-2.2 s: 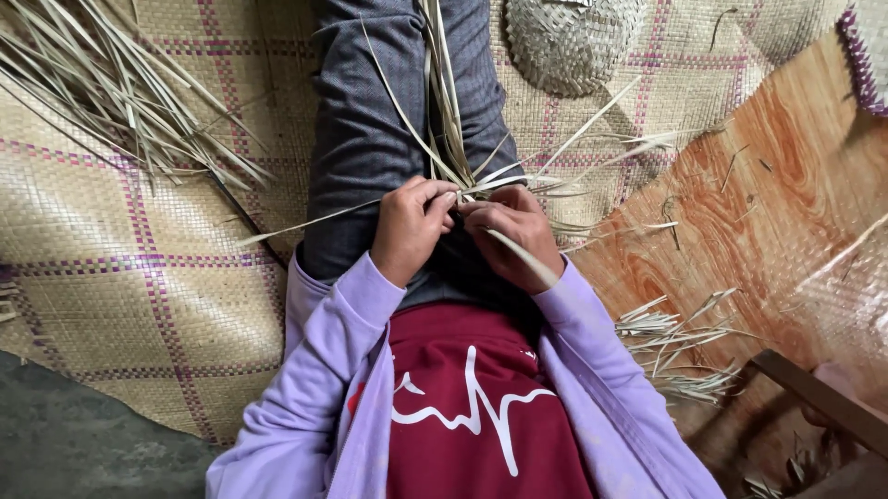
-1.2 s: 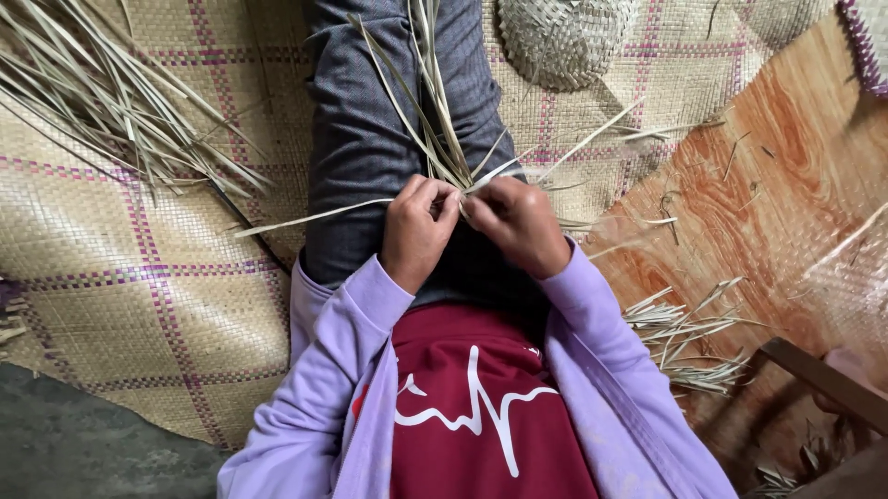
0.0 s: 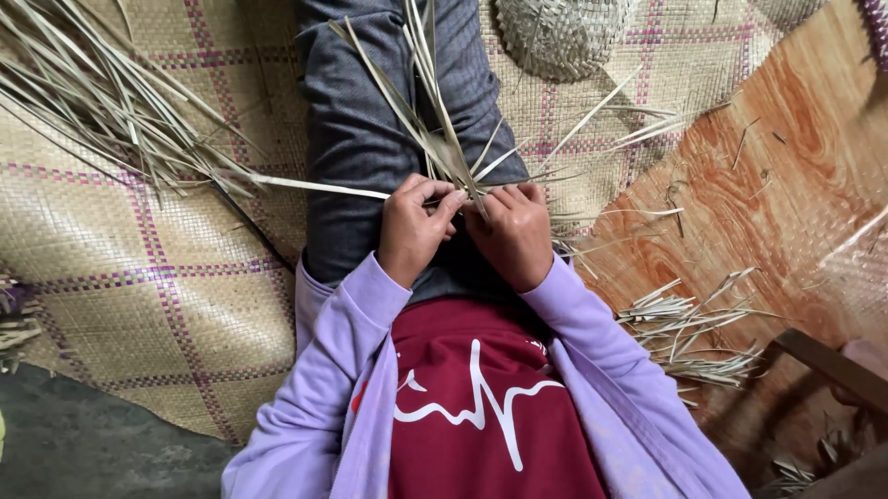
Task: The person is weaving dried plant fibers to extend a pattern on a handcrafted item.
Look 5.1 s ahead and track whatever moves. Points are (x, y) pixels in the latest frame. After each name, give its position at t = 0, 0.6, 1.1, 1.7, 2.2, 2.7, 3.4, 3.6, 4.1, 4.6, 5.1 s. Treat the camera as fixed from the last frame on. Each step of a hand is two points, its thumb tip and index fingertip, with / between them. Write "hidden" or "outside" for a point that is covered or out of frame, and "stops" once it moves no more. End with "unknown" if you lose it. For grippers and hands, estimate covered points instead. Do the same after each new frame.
partly woven fiber piece with long loose strands: (468, 194) (462, 183) (462, 179) (458, 178) (461, 184) (461, 178) (484, 177) (487, 181) stops
left hand: (453, 195)/(454, 196) (455, 186)/(455, 192) (456, 191)/(451, 182) (446, 222)/(442, 219) (454, 190)/(444, 192) (451, 203)/(447, 202) (476, 192)/(472, 197) stops
right hand: (468, 206)/(481, 216) (574, 154)/(632, 137) (456, 194)/(460, 171) (458, 195)/(450, 178) (460, 200)/(472, 189) (453, 191)/(444, 185) (500, 201)/(504, 198) (487, 197)/(496, 190) (479, 210)/(484, 208) (504, 201)/(506, 169) (499, 192)/(500, 186)

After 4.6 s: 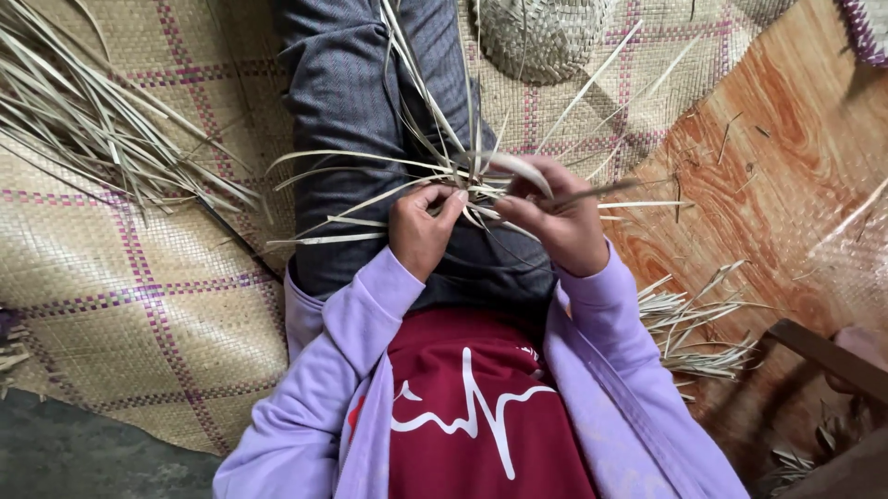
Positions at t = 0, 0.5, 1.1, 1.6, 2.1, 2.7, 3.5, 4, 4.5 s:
partly woven fiber piece with long loose strands: (472, 186) (476, 187) (473, 186) (472, 182) (473, 183) (456, 195) stops
left hand: (464, 196)/(463, 197) (466, 197)/(466, 200) (471, 196)/(466, 198) (474, 197)/(468, 192) (473, 194)/(458, 188) (449, 209)/(436, 201) (447, 208)/(456, 204) (456, 203)/(456, 201) (458, 204)/(461, 199)
right hand: (491, 204)/(492, 172) (487, 194)/(488, 188) (498, 245)/(501, 243) (468, 196)/(466, 182) (462, 252)/(457, 232) (470, 197)/(459, 193) (458, 200)/(458, 195) (469, 233)/(475, 213) (471, 163)/(472, 186)

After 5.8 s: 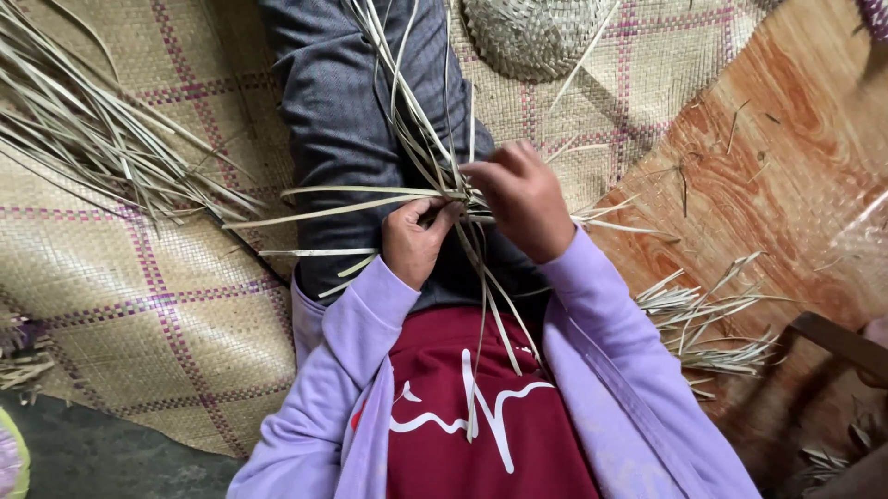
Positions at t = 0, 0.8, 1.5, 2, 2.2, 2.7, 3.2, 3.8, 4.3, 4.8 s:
left hand: (465, 203)/(459, 207) (466, 205)/(456, 202) (462, 198)/(454, 198) (447, 184)/(444, 192) (442, 244)/(459, 252) (435, 128)/(451, 144) outside (454, 199)/(442, 195) (452, 199)/(447, 204) (452, 202)/(449, 204)
right hand: (476, 174)/(462, 170) (481, 226)/(490, 228) (453, 236)/(484, 182) (480, 215)/(487, 190) (483, 212)/(488, 184) (459, 229)/(459, 168) (467, 216)/(463, 182) (466, 208)/(469, 179) (596, 243)/(596, 204) (467, 207)/(461, 205)

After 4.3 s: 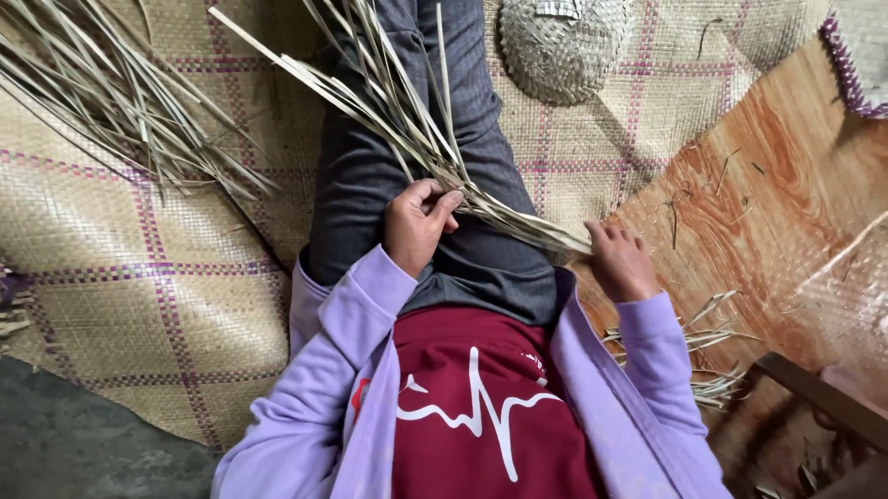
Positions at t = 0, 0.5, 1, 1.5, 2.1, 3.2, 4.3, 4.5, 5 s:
partly woven fiber piece with long loose strands: (459, 191) (462, 197) (461, 190) (462, 192) (464, 193) (475, 201) (465, 199) (465, 201) (452, 174)
left hand: (460, 196)/(454, 200) (460, 199)/(456, 201) (463, 198)/(454, 203) (456, 205)/(461, 202) (457, 201)/(459, 197) (470, 199)/(470, 201) (441, 215)/(437, 213) (461, 143)/(438, 132) (412, 98)/(315, 48)
right hand: (586, 260)/(589, 224) (477, 201)/(472, 198) (471, 199)/(474, 192) (475, 184)/(472, 178) (474, 209)/(483, 200) (469, 228)/(496, 179) (491, 206)/(486, 196) (480, 205)/(476, 198) (478, 187)/(473, 167)

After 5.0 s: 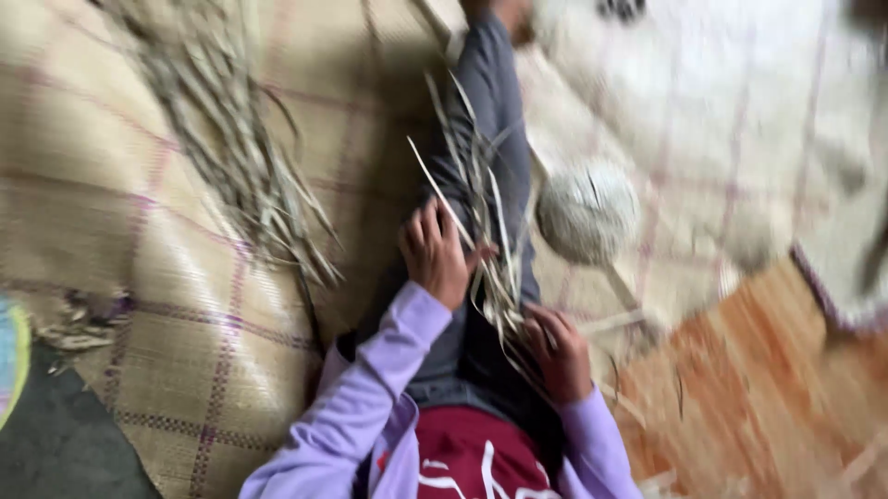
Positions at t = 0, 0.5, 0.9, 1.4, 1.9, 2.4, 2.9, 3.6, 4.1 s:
partly woven fiber piece with long loose strands: (505, 313) (521, 319) (528, 323) stops
single long dried fiber strip: hidden hidden hidden hidden (566, 313) (529, 285) (535, 341) (425, 328) (523, 379)
left hand: (503, 248)/(445, 201) (404, 225)/(405, 210) (388, 191)/(388, 189) (446, 222)/(456, 213) (470, 299)/(462, 297) (367, 221)/(362, 237) (459, 329)/(463, 323) (277, 312)/(269, 313) (555, 405)/(564, 400)
right hand: (531, 327)/(530, 310) (534, 327)/(532, 314) (540, 418)/(530, 391) (580, 402)/(590, 383) (669, 327)/(672, 331) (706, 339)/(710, 349) (787, 367)/(805, 360) (543, 342)/(546, 340) (560, 402)/(565, 396)

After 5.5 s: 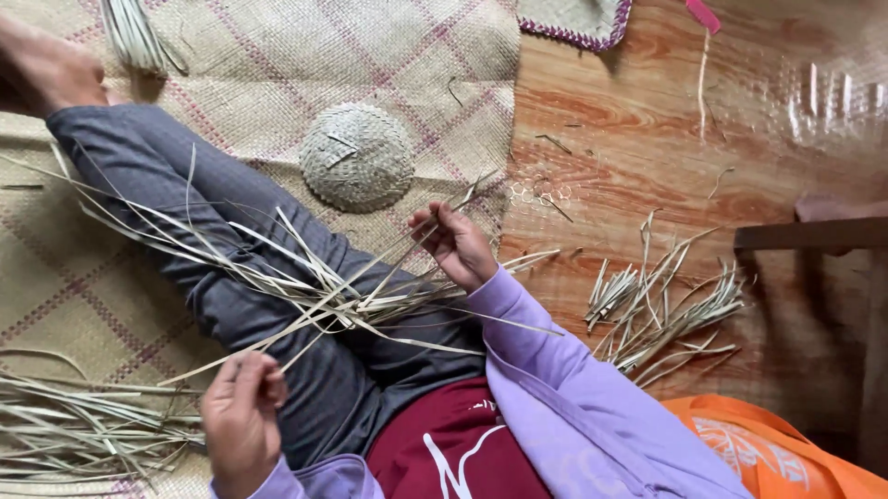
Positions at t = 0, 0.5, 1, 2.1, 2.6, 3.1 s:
single long dried fiber strip: (368, 295) (350, 283) (344, 295) (337, 351) (279, 394) (332, 356)
left hand: (256, 361)/(270, 365) (240, 364)/(245, 360) (285, 350)/(280, 333) (306, 369)/(310, 363) outside outside
right hand: (448, 206)/(434, 207) (469, 191)/(458, 191) (449, 201)/(514, 158) (357, 335)/(353, 336) (372, 284)/(370, 282) (398, 249)/(398, 248)

